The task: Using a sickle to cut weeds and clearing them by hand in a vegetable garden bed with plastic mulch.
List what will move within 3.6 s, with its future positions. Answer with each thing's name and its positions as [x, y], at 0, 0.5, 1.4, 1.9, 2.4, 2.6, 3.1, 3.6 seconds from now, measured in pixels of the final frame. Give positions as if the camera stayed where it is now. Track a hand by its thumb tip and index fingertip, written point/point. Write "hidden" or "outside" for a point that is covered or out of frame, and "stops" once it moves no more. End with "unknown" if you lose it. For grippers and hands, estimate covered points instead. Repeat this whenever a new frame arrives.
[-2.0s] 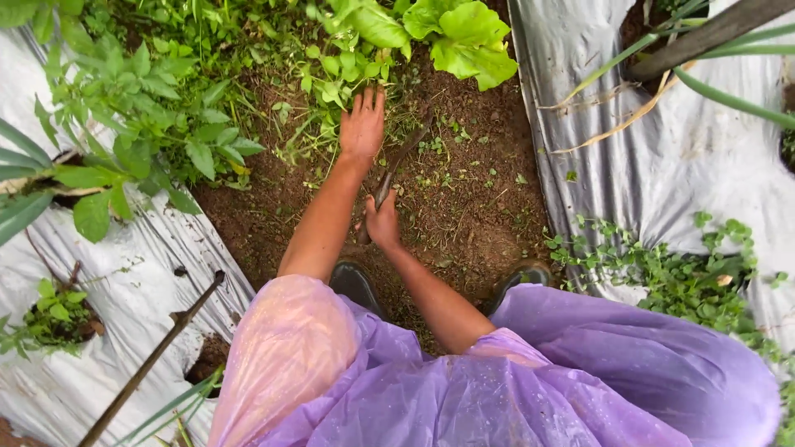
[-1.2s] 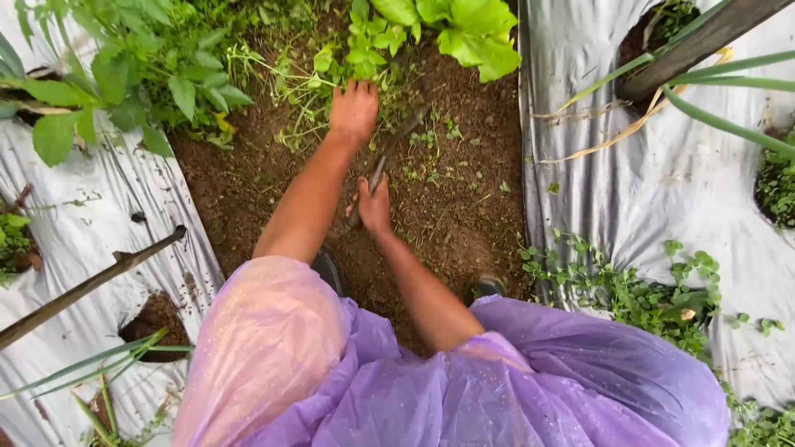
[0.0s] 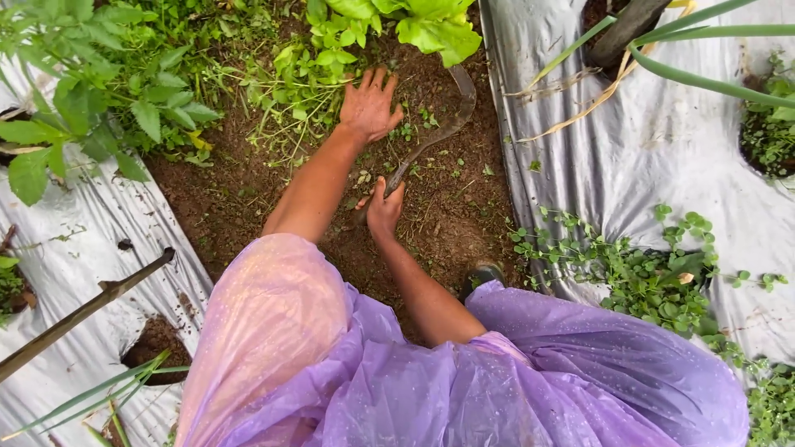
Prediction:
curved metal sickle: [431, 138] [435, 128] [378, 150] [463, 140] [416, 151] [449, 146] [429, 145] [378, 162]
left hand: [401, 109]/[393, 74] [368, 92]/[383, 66] [345, 116]/[363, 85] [340, 123]/[361, 92] [335, 127]/[354, 93] [337, 121]/[376, 90] [352, 120]/[350, 122] [338, 121]/[336, 115]
right hand: [380, 179]/[383, 185] [387, 169]/[391, 169] [357, 205]/[358, 207] [400, 172]/[405, 168] [373, 196]/[375, 193] [393, 176]/[400, 172] [392, 177]/[394, 176] [355, 216]/[357, 213]

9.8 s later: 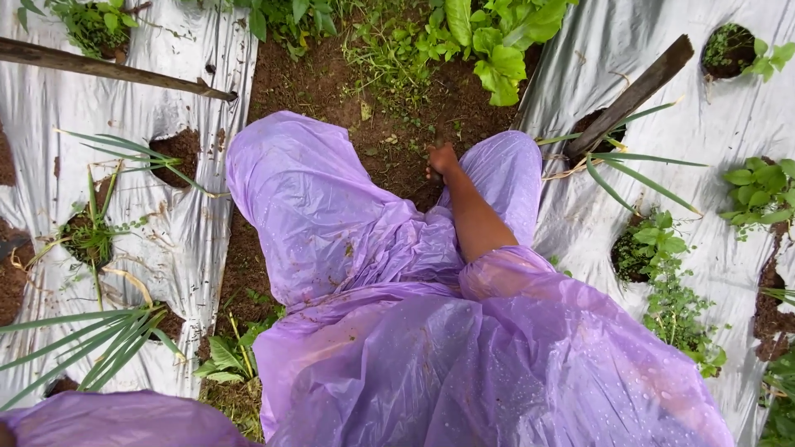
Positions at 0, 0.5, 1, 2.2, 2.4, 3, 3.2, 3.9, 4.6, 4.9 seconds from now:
curved metal sickle: hidden hidden hidden [435, 137] [453, 127] [434, 114] [399, 124] [450, 124] [406, 113] [445, 101]
right hand: [428, 148]/[439, 149] [428, 149]/[437, 150] [427, 144]/[431, 150] [412, 148]/[427, 154] [419, 142]/[437, 153] [395, 145]/[400, 148] [383, 157]/[391, 157] [412, 145]/[416, 147] [391, 149]/[397, 149] [413, 132]/[418, 133]

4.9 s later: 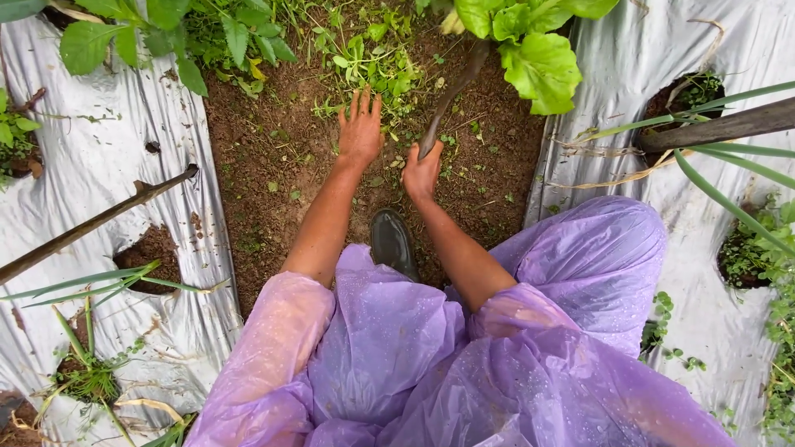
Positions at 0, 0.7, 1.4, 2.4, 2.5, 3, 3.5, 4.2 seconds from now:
curved metal sickle: [450, 96] [452, 91] [391, 138] [446, 124] [434, 126] [401, 138] [394, 141] [397, 144]
bunch of cut green weeds: [375, 71] [376, 74] [367, 87] [332, 86] [332, 86] [353, 93] stops
left hand: [380, 134]/[378, 97] [383, 137]/[377, 99] [389, 136]/[369, 88] [407, 124]/[395, 68] [407, 122]/[393, 68] [375, 110]/[369, 92] [373, 129]/[365, 98] [374, 126]/[362, 97]
right hand: [418, 146]/[423, 144] [414, 142]/[421, 137] [395, 174]/[400, 161] [413, 171]/[425, 166] [409, 170]/[417, 164] [376, 173]/[385, 172] [374, 171]/[384, 169] [370, 180]/[376, 178]

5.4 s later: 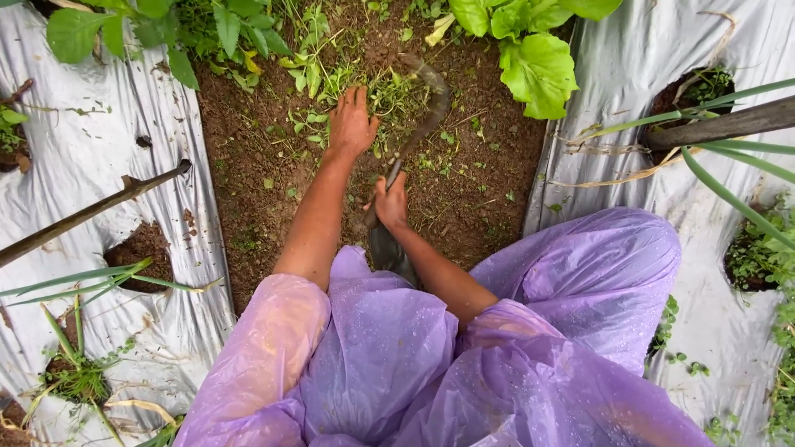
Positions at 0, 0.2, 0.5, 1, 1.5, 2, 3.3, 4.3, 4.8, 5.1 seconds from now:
curved metal sickle: [412, 139] [466, 139] [379, 152] [467, 150] [410, 145] [412, 150] [406, 88] [380, 144] [386, 49] [374, 141]
bunch of cut green weeds: [356, 92] [357, 93] [337, 97] [341, 105] [339, 101] [331, 109] [320, 129] [331, 125] [330, 118] [326, 128]
left hand: [374, 119]/[365, 92] [374, 119]/[366, 92] [377, 117]/[375, 80] [412, 145]/[408, 88] [386, 106]/[392, 94] [337, 124]/[349, 101] [353, 156]/[336, 114] [349, 139]/[301, 97] [342, 150]/[324, 111] [335, 143]/[315, 106]
right hand: [379, 180]/[391, 173] [395, 155]/[415, 159] [357, 194]/[362, 193] [415, 180]/[419, 180] [376, 190]/[386, 190] [376, 189]/[381, 183] [387, 137]/[393, 138] [391, 193]/[396, 194] [375, 118]/[383, 117] [386, 184]/[400, 172]

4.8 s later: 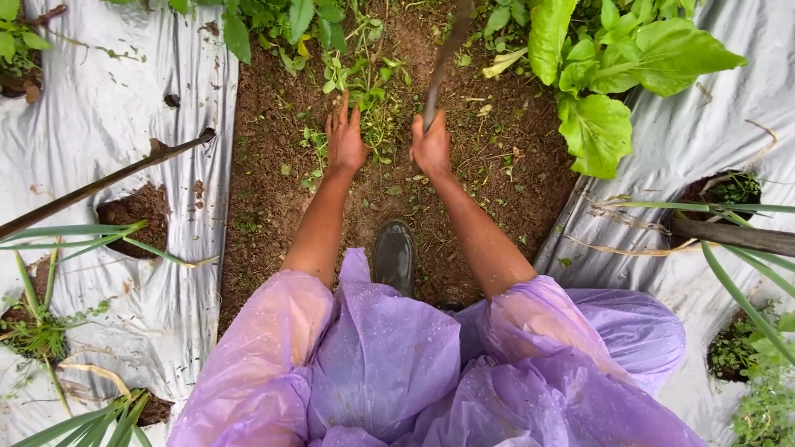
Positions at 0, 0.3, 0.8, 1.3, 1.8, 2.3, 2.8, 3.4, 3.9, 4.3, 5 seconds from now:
curved metal sickle: [445, 60] [405, 146] [487, 85] [432, 138] [410, 181] [440, 131] [417, 82] [411, 162] [513, 145] [539, 141] [534, 150]
bunch of cut green weeds: [366, 112] [362, 121] [363, 131] [364, 138] [361, 147] [359, 141] [354, 149] [360, 146] [361, 153] [408, 126] [427, 113]
left hand: [367, 145]/[360, 102] [364, 137]/[355, 96] [373, 153]/[382, 118] [377, 158]/[384, 130] [377, 166]/[384, 134] [380, 166]/[385, 122] [370, 157]/[371, 126] [368, 161]/[339, 101] [368, 170]/[372, 131] [413, 138]/[420, 95] [419, 106]/[452, 85]
right hand: [415, 125]/[422, 125] [406, 191]/[421, 182] [447, 144]/[449, 147] [424, 198]/[430, 200] [417, 228]/[425, 221] [431, 200]/[443, 193] [420, 147]/[431, 140] [428, 208]/[433, 200] [461, 189]/[464, 192] [486, 190]/[492, 196] [493, 197]/[497, 203]

